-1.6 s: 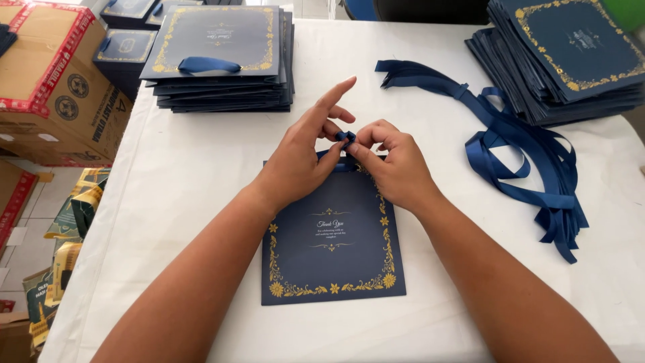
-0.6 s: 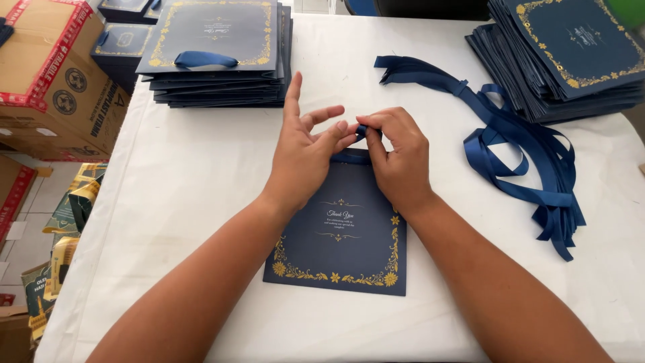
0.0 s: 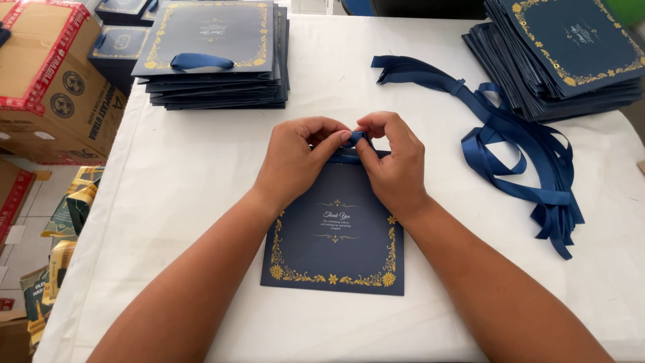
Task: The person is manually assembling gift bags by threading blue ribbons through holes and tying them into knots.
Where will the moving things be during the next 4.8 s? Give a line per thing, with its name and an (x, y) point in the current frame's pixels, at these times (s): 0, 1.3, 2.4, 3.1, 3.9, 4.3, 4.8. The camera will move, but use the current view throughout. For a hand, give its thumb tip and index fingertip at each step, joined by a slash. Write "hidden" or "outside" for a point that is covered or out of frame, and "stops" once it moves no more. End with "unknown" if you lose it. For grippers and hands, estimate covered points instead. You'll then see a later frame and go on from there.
navy gift bag with gold border: (335, 220) (347, 240) stops
left hand: (349, 132)/(351, 131) (339, 122)/(343, 132) (340, 121)/(342, 124) (344, 138)/(350, 124) (338, 140)/(340, 132) (342, 141)/(343, 135) (336, 138)/(339, 136)
right hand: (357, 131)/(360, 125) (355, 131)/(350, 131) (355, 129)/(352, 128) (354, 135)/(347, 138) (349, 138)/(348, 138) (353, 137)/(351, 143) (350, 138)/(345, 143)

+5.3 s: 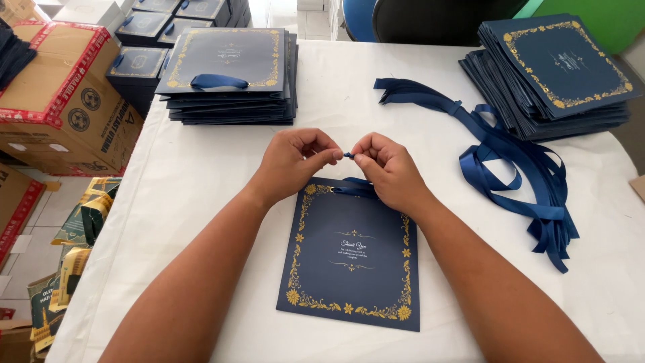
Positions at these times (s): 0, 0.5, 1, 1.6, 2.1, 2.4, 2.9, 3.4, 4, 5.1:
navy gift bag with gold border: (352, 252) (352, 252) (352, 252) (377, 235) (411, 281) (446, 311) (415, 299) (429, 309) (429, 198) (370, 241)
blue satin ribbon: (351, 166) (349, 173) (352, 167) (409, 155) (405, 302) (433, 357) (411, 313) (413, 263) hidden hidden
left hand: (341, 154)/(343, 151) (342, 164)/(345, 157) (346, 149)/(341, 123) (334, 182)/(326, 180) (346, 344)/(371, 347) outside (372, 316)/(364, 306) (369, 254)/(373, 238) (288, 147)/(278, 122) (362, 215)/(353, 169)
right hand: (357, 158)/(352, 159) (354, 160)/(352, 165) (356, 153)/(351, 151) (459, 115)/(456, 109) (428, 352)/(417, 300) outside/(489, 353) (443, 337)/(455, 292) outside (457, 269)/(451, 218) (364, 193)/(367, 177)

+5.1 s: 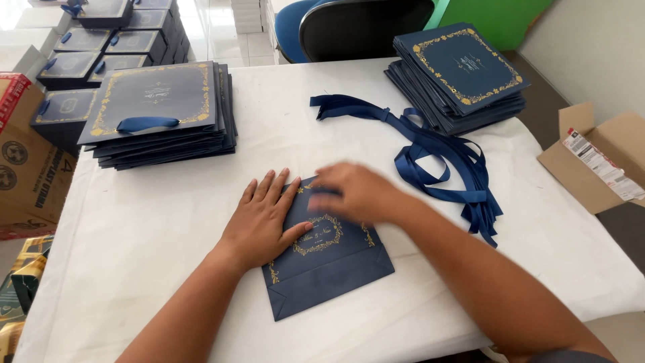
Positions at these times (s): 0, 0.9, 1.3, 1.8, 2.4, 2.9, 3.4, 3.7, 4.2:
blue satin ribbon: hidden (407, 95) (339, 199) (364, 168) (368, 180) (374, 174) (377, 175) (379, 175) (383, 180)
left hand: (313, 224)/(299, 180) (311, 220)/(298, 174) (303, 207)/(296, 205) (290, 207)/(285, 211) (300, 199)/(296, 210) (302, 199)/(297, 185) (300, 201)/(300, 198) (303, 203)/(304, 199) (304, 203)/(305, 200)
right hand: (310, 202)/(314, 186) (425, 78)/(427, 91) (315, 207)/(310, 196) (409, 135)/(430, 139) (303, 214)/(294, 192) (313, 195)/(305, 196) (313, 199)/(314, 199) (314, 202)/(315, 205) (312, 197)/(309, 200)

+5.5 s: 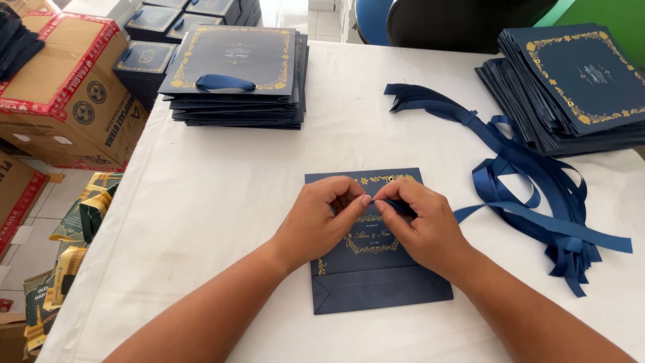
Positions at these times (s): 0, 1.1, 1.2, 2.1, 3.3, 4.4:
navy gift bag with gold border: (377, 240) (377, 240) (379, 245) (365, 288) stops
blue satin ribbon: (479, 208) (517, 210) (519, 211) (495, 215) (491, 221) (475, 227)
left hand: (365, 200)/(367, 208) (380, 198)/(375, 163) (377, 210)/(379, 177) (355, 220)/(354, 211) (359, 210)/(363, 204) (338, 188)/(344, 182)
right hand: (379, 200)/(376, 203) (410, 175)/(412, 173) (415, 174)/(414, 176) (376, 217)/(383, 220) (370, 220)/(377, 216) (384, 233)/(377, 195)

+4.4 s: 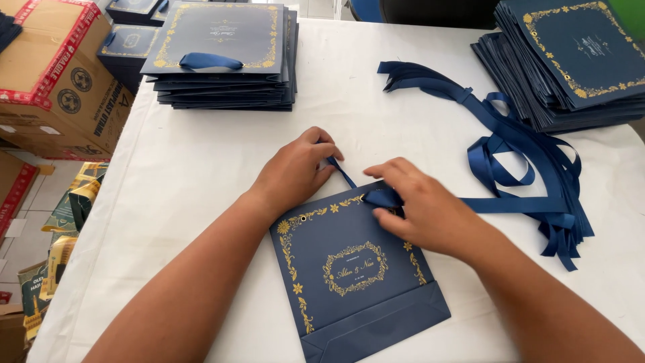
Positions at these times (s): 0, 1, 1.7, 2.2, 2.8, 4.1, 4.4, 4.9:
blue satin ribbon: (469, 205) (341, 136) (338, 160) (367, 190) (373, 193) (371, 213) (371, 218) (367, 222)
left hand: (331, 170)/(337, 163) (347, 143)/(343, 122) (330, 139)/(355, 123) (379, 176)/(361, 148) (367, 172)/(365, 167) (367, 177)/(364, 176) (368, 178)/(365, 177) (366, 175)/(370, 173)
right hand: (378, 213)/(370, 175) (364, 194)/(355, 162) (422, 161)/(414, 128) (376, 191)/(388, 144) (374, 187)/(375, 169) (372, 184)/(372, 174) (372, 184)/(376, 181) (383, 178)/(378, 178)

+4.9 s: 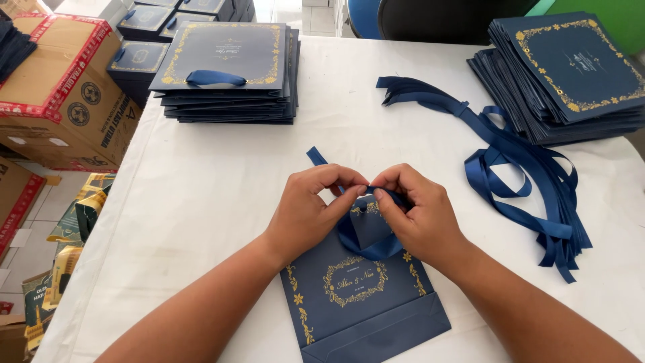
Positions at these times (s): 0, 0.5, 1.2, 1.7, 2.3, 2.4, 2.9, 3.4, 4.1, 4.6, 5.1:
navy gift bag with gold border: (358, 282) (358, 282) (358, 282) (358, 282) (358, 282) (358, 282) (358, 282) (358, 282) (358, 282) (359, 281) (379, 230)
blue satin ribbon: (365, 232) (364, 231) (364, 231) (365, 231) (361, 234) (362, 234) (365, 236) (363, 236) (362, 228) (418, 220) (442, 150)
left hand: (363, 187)/(367, 184) (367, 192)/(367, 187) (365, 192)/(366, 188) (364, 191)/(365, 187) (361, 194)/(364, 188) (356, 193)/(362, 188) (362, 201)/(363, 200) (360, 193)/(363, 190) (362, 194)/(362, 193) (326, 252)/(303, 216) (346, 200)/(324, 178)
right hand: (380, 189)/(375, 189) (377, 193)/(376, 193) (374, 193)/(375, 193) (374, 191)/(373, 192) (374, 192)/(367, 192) (372, 193)/(365, 194) (367, 194)/(364, 192) (372, 190)/(370, 191) (373, 195)/(371, 194) (519, 113)/(517, 122) (562, 151)/(538, 165)

